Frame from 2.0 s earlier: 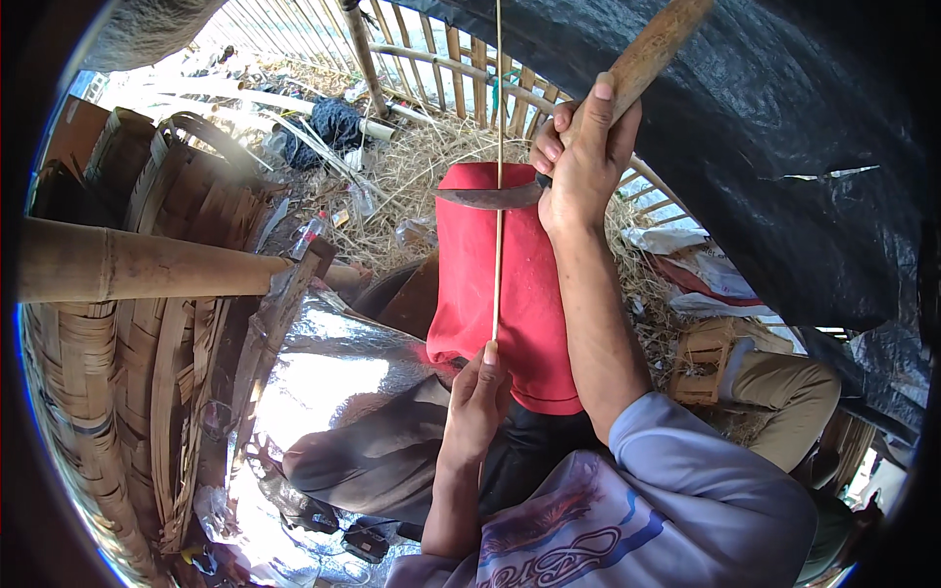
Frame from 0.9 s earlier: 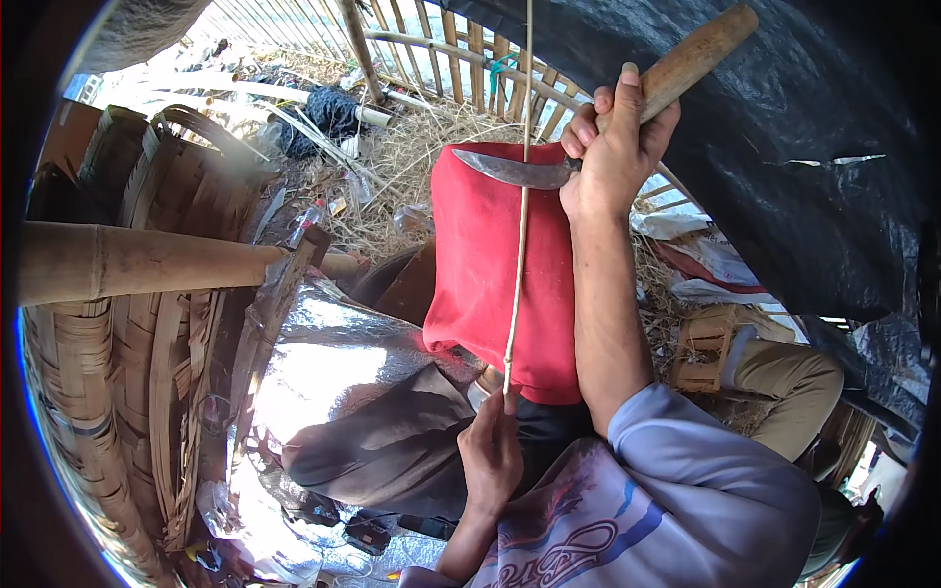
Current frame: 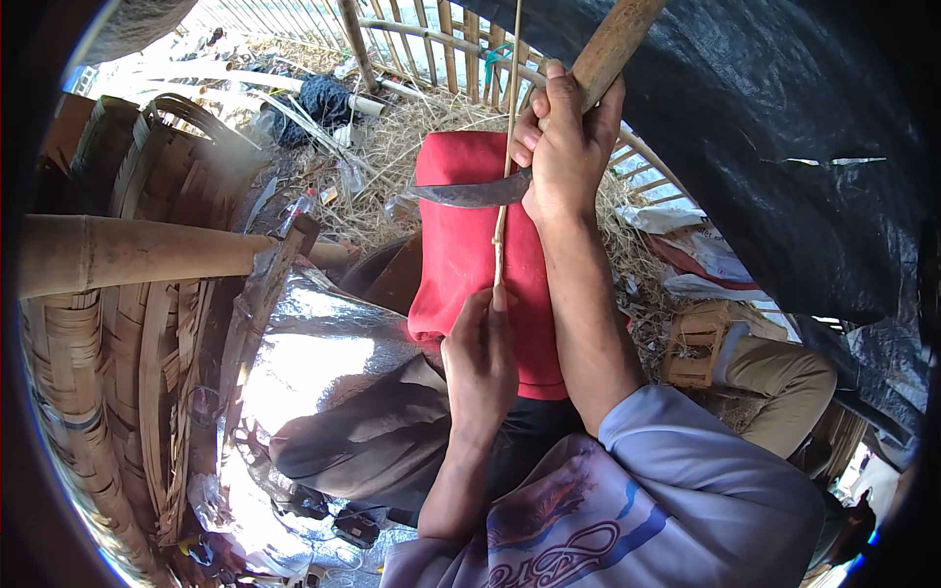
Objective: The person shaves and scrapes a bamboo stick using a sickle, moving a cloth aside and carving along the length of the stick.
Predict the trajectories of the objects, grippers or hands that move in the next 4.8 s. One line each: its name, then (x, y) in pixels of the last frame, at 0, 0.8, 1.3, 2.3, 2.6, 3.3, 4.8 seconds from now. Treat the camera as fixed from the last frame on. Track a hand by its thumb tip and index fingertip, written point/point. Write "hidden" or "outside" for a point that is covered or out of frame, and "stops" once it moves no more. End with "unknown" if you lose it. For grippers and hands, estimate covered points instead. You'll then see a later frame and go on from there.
sickle with wooden handle: (559, 126) (576, 126) (575, 121) (576, 121) (578, 124) (571, 129) (550, 143)
thin bamboo stick: (504, 206) (504, 273) (494, 332) (488, 343) (489, 347) (488, 334) (500, 289)
left hand: (498, 301)/(510, 303) (463, 477)/(466, 474) (441, 546)/(443, 543) (438, 553)/(438, 553) (440, 554)/(439, 556) (441, 543)/(444, 544) (468, 467)/(467, 478)
right hand: (555, 67)/(572, 71) (588, 61)/(599, 69) (594, 58)/(609, 65) (594, 56)/(605, 61) (595, 61)/(604, 66) (594, 55)/(603, 63) (565, 54)/(581, 51)

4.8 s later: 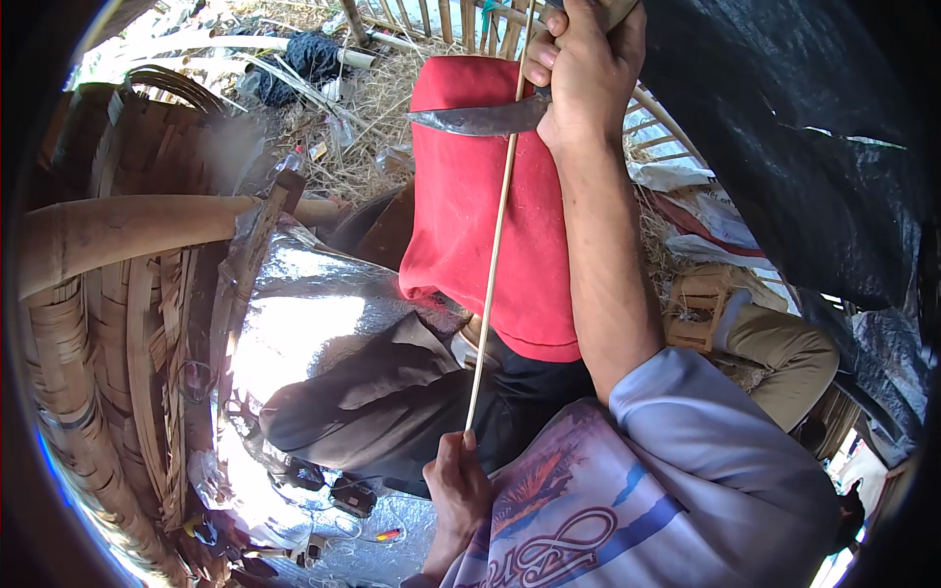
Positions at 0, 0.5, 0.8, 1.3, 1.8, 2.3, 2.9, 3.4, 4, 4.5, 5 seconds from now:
sickle with wooden handle: (556, 79) (527, 94) (503, 107) (479, 117) (478, 117) (477, 114) (481, 122) (487, 118) (508, 88) (636, 41) (633, 50)
thin bamboo stick: (497, 243) (483, 203) (463, 186) (442, 199) (447, 209) (447, 245) (454, 308) (450, 332) (432, 353) (216, 341) (416, 225)
left hand: (465, 438)/(464, 450) (474, 340)/(476, 361) (460, 246)/(462, 272) (436, 284)/(447, 296) (452, 295)/(472, 315) (453, 368)/(469, 382) (438, 512)/(449, 520) (428, 549)/(435, 560) outside/(406, 587) (374, 546)/(387, 552) (430, 389)/(436, 395)
right hand: outside outside outside (467, 6)/outside (465, 3)/outside outside outside outside outside (673, 12)/(664, 10) (648, 26)/(649, 24)

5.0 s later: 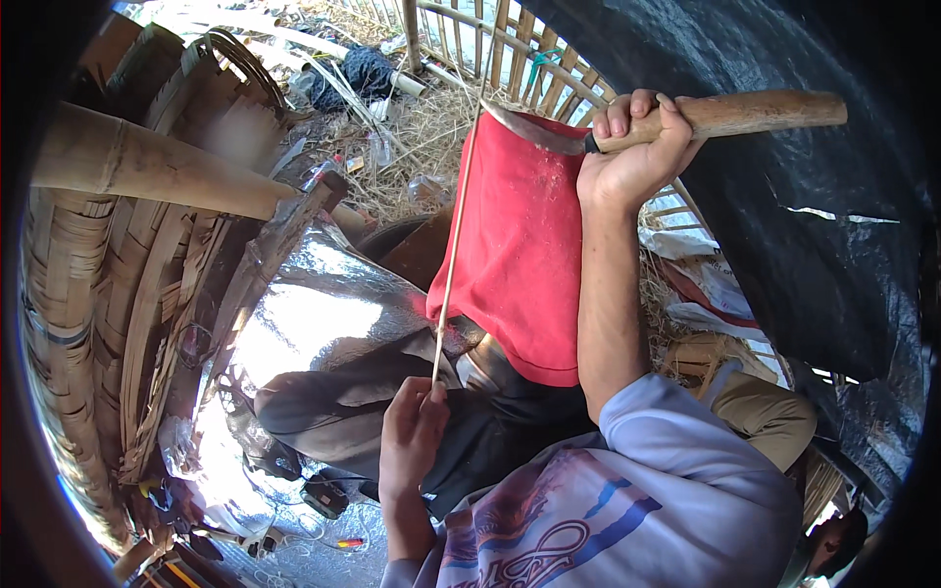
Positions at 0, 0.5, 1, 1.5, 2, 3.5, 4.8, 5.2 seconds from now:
sickle with wooden handle: (659, 123) (654, 164) (604, 303) (572, 321) (579, 301) (590, 316) (571, 307) (577, 298)
thin bamboo stick: (454, 243) (498, 201) (506, 193) (504, 196) (532, 190) (523, 180) (505, 194) (513, 189)
left hand: (438, 390)/(442, 398) (495, 297)/(491, 296) (489, 300)/(496, 306) (492, 309)/(499, 311) (495, 367)/(504, 370) (513, 262)/(527, 273) (487, 302)/(497, 314) (485, 331)/(496, 344)
right hand: (673, 106)/(675, 103) (664, 144)/(637, 143) (579, 307)/(584, 288) (536, 293)/(562, 304) (545, 281)/(572, 295) (540, 310)/(573, 312) (522, 294)/(555, 306) (528, 287)/(562, 300)

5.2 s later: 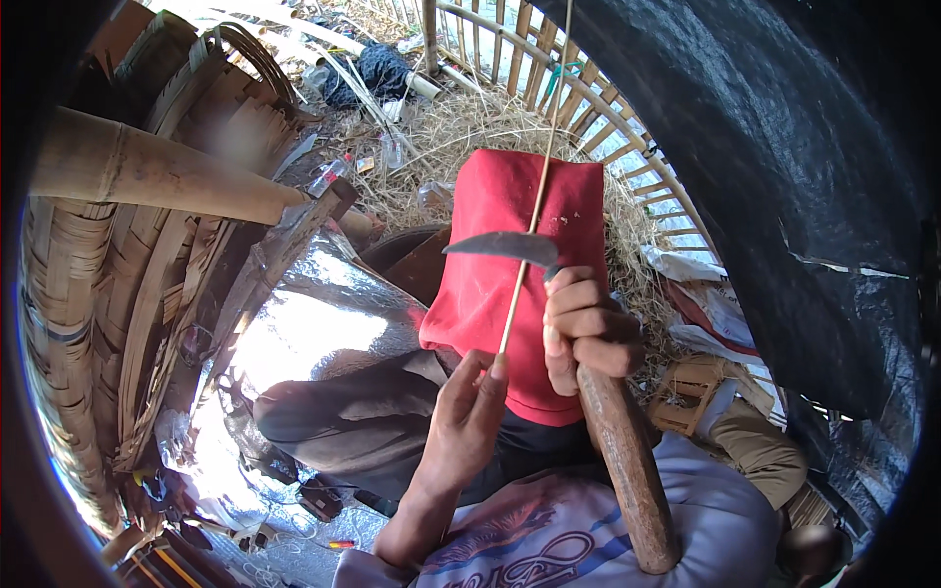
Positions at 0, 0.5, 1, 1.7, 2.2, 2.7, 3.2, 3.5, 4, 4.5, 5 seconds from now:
sickle with wooden handle: (591, 353) (600, 354) (603, 356) (600, 352) (593, 362) (593, 356) (614, 345) (611, 338) (674, 263) (740, 289) (725, 208)
thin bamboo stick: (534, 223) (524, 292) (535, 269) (544, 217) (536, 225) (539, 232) (531, 303) (460, 379) (307, 295) (336, 262) (326, 258)
left hand: (495, 367)/(505, 379) (445, 478)/(451, 489) (492, 385)/(498, 402) (532, 299)/(527, 287) (524, 304)/(525, 294) (502, 361)/(508, 382) (420, 501)/(422, 514) (341, 553)/(340, 561) (320, 521)/(328, 526) (334, 441)/(345, 455) (354, 440)/(363, 454)
right hand: (544, 337)/(577, 354) (558, 327)/(590, 343) (558, 332)/(585, 347) (550, 342)/(577, 353) (544, 339)/(574, 358) (549, 335)/(576, 357) (568, 315)/(595, 336) (567, 313)/(594, 331) (674, 228)/(674, 240) (772, 268)/(759, 271) (701, 161)/(706, 181)

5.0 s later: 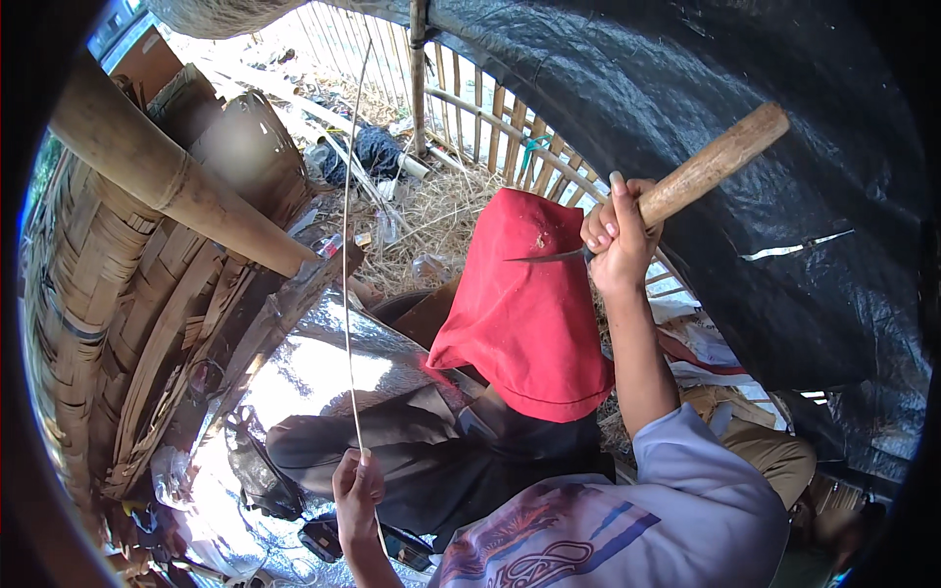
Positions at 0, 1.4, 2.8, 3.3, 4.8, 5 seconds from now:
sickle with wooden handle: (644, 213) (664, 225) (708, 302) (506, 376) (344, 346) (412, 302)
thin bamboo stick: (346, 294) (380, 308) (380, 362) (287, 461) (145, 496) (134, 480)
left hand: (364, 454)/(372, 468) (399, 434)/(407, 442) (405, 418)/(401, 406) (303, 440)/(302, 441) (124, 544)/(169, 516) (105, 514)/(155, 490)
right hand: (617, 184)/(628, 199) (647, 200)/(653, 213) (701, 260)/(705, 261) (468, 388)/(479, 371) (330, 374)/(329, 358) (379, 309)/(390, 292)

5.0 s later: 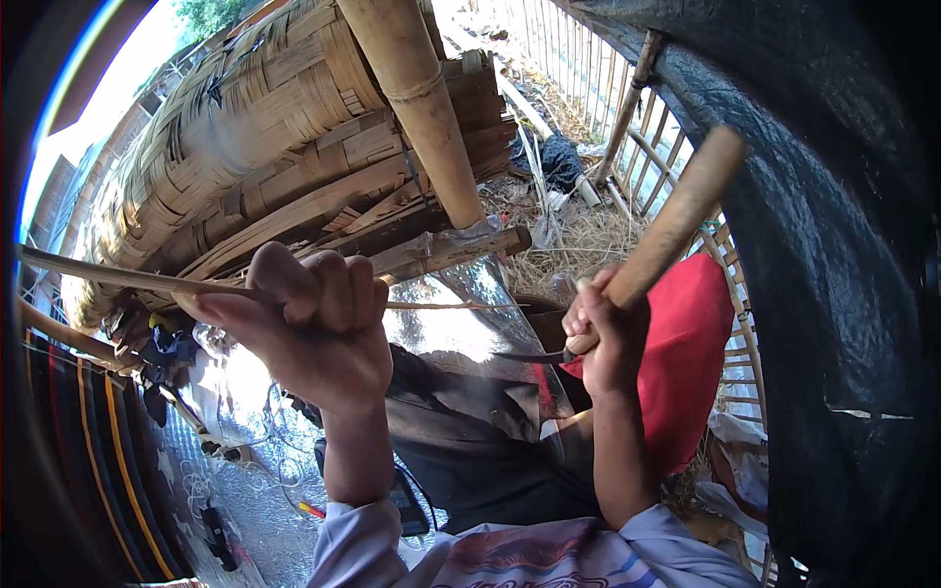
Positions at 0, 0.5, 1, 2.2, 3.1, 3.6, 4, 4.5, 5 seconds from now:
sickle with wooden handle: (613, 300) (631, 356) (607, 312) (679, 374) (691, 386) (684, 372) (677, 385) (760, 454) (793, 468)
thin bamboo stick: (250, 295) (307, 221) (330, 180) (349, 229) (394, 222) (457, 254) (439, 247) stops
left hand: (192, 301)/(290, 317) (300, 241)/(400, 267) (329, 242)/(415, 277) (472, 258)/(484, 269) (481, 247)/(488, 257) (481, 262)/(483, 269) (501, 315)/(497, 314) (607, 423)/(595, 361) (651, 290)/(636, 282)
right hand: (587, 291)/(596, 283) (648, 361)/(613, 320) (584, 308)/(581, 305) (666, 348)/(658, 358) (683, 365)/(675, 373) (664, 358)/(664, 365) (660, 371)/(664, 372) (755, 435)/(764, 421) (814, 444)/(806, 440)

